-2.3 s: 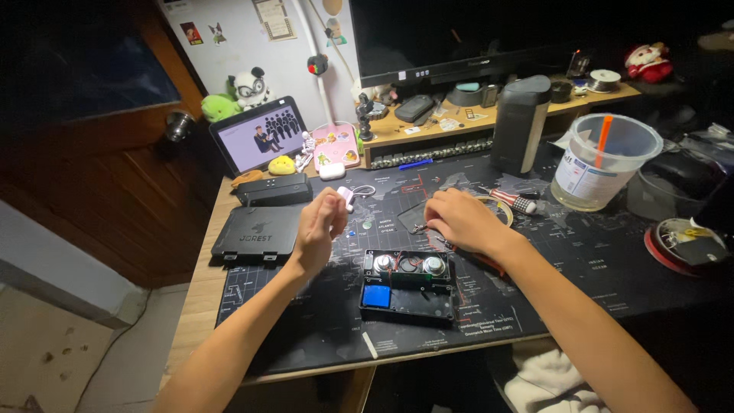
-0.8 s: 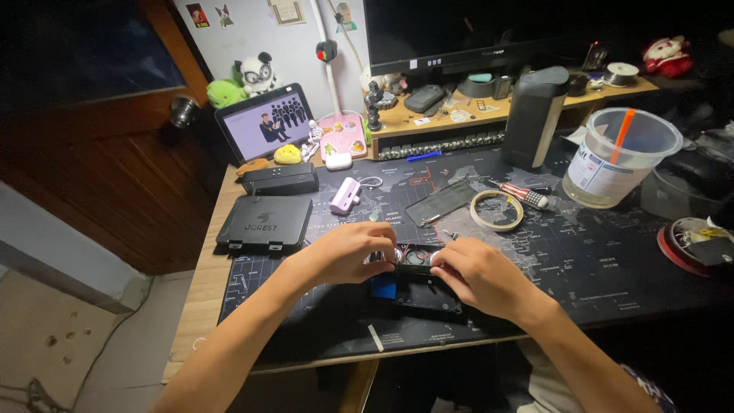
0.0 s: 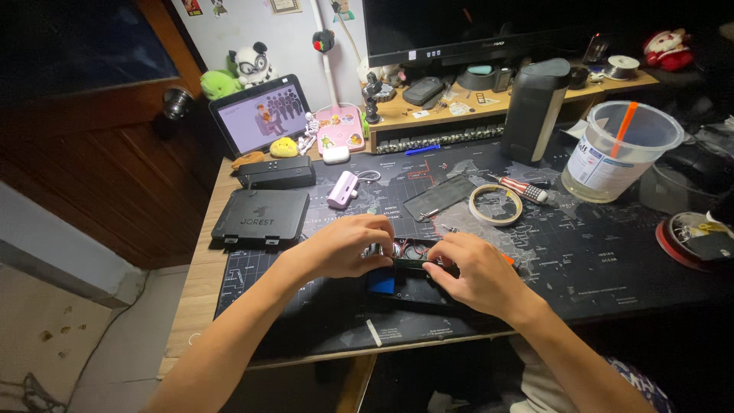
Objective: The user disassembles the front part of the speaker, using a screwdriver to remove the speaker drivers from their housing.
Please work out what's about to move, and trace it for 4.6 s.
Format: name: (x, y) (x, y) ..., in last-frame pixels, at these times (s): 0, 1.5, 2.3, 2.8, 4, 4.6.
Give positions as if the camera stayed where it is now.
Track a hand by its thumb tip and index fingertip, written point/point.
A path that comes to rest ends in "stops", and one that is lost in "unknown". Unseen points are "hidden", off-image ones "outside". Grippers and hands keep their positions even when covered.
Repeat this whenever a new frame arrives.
left hand: (391, 262)/(383, 257) (396, 244)/(386, 244) (394, 239)/(387, 241) stops
right hand: (425, 268)/(433, 264) (429, 253)/(433, 253) (433, 246)/(432, 248) (430, 245)/(432, 248) (432, 245)/(431, 246) (424, 249)/(431, 249)

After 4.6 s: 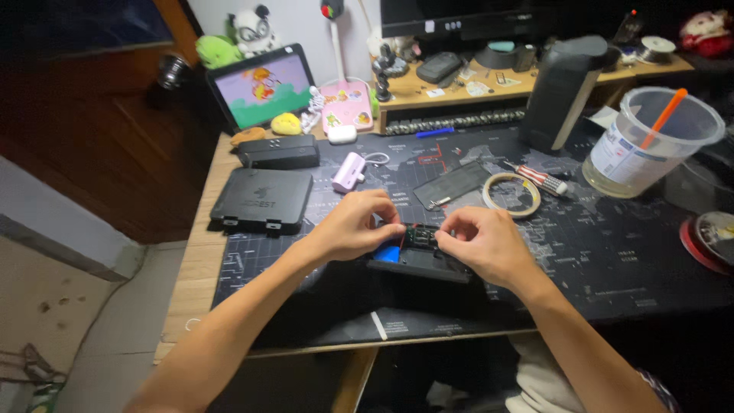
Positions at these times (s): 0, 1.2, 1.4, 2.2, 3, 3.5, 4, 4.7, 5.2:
orange and black screwdriver: hidden (487, 226) (454, 232) (458, 186) (456, 188) (450, 184) (467, 179) stops
left hand: (406, 229)/(396, 227) (401, 242)/(395, 233) (413, 233)/(419, 215) (389, 179)/(383, 184) (433, 198)/(433, 189) (419, 201)/(424, 187) (440, 192)/(437, 187) (430, 224)/(434, 219) (434, 212)/(431, 206)
right hand: (436, 239)/(442, 239) (478, 231)/(476, 222) (452, 239)/(442, 228) (450, 200)/(450, 195) (450, 199)/(454, 190) (436, 190)/(440, 189) (458, 186)/(463, 184) (469, 184)/(468, 181) (465, 185)/(465, 180)

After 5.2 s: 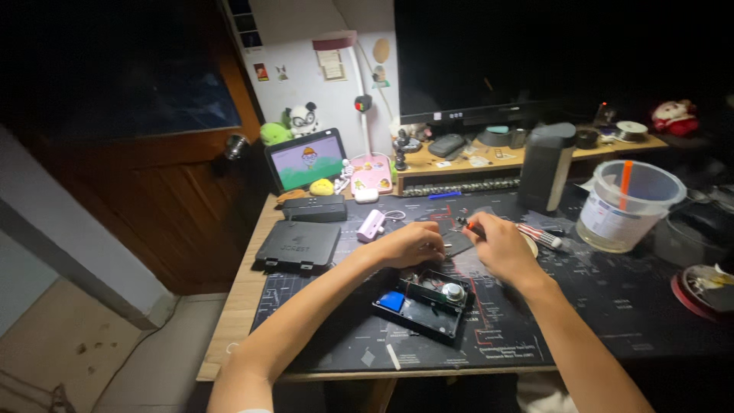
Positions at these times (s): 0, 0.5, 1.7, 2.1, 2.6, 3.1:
orange and black screwdriver: (475, 229) (473, 229) (455, 237) (445, 242) (444, 243) (451, 265)
left hand: (443, 258)/(441, 254) (434, 263)/(435, 262) (424, 237)/(425, 234) (414, 240)/(414, 237) (412, 242)/(413, 238) (428, 260)/(433, 255)
right hand: (469, 235)/(469, 231) (468, 234)/(468, 232) (444, 242)/(442, 231) (445, 242)/(436, 237) (445, 245)/(435, 237) (457, 266)/(439, 257)

